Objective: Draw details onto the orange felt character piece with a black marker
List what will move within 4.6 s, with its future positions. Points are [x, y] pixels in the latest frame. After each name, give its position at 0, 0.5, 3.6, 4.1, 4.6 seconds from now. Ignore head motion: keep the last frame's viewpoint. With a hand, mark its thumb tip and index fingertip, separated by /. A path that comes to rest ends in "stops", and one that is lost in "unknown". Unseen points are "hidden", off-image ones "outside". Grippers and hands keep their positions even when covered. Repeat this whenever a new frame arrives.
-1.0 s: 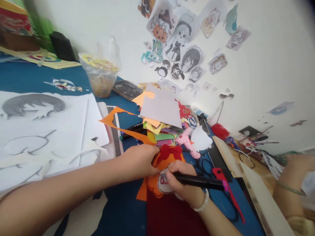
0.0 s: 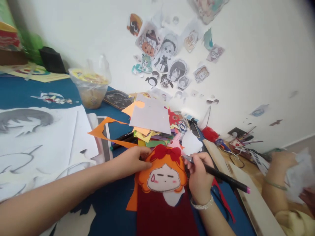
black marker: [218, 174] [225, 173] [169, 180] [166, 183] [192, 141]
orange felt character head with red bow: [163, 170] [165, 159] [161, 157] [161, 157] [161, 162]
left hand: [154, 165]/[152, 165] [155, 153]/[153, 154] unknown
right hand: [194, 155]/[193, 162] [205, 152]/[202, 156] [178, 173]/[172, 181] [172, 179]/[164, 183] [202, 144]/[196, 151]

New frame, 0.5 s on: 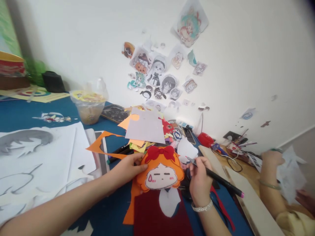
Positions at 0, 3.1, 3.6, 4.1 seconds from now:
black marker: [217, 178] [165, 189] [161, 193] [186, 149]
right hand: [198, 158]/[196, 163] [172, 181]/[168, 190] [166, 188]/[160, 193] [195, 151]/[191, 158]

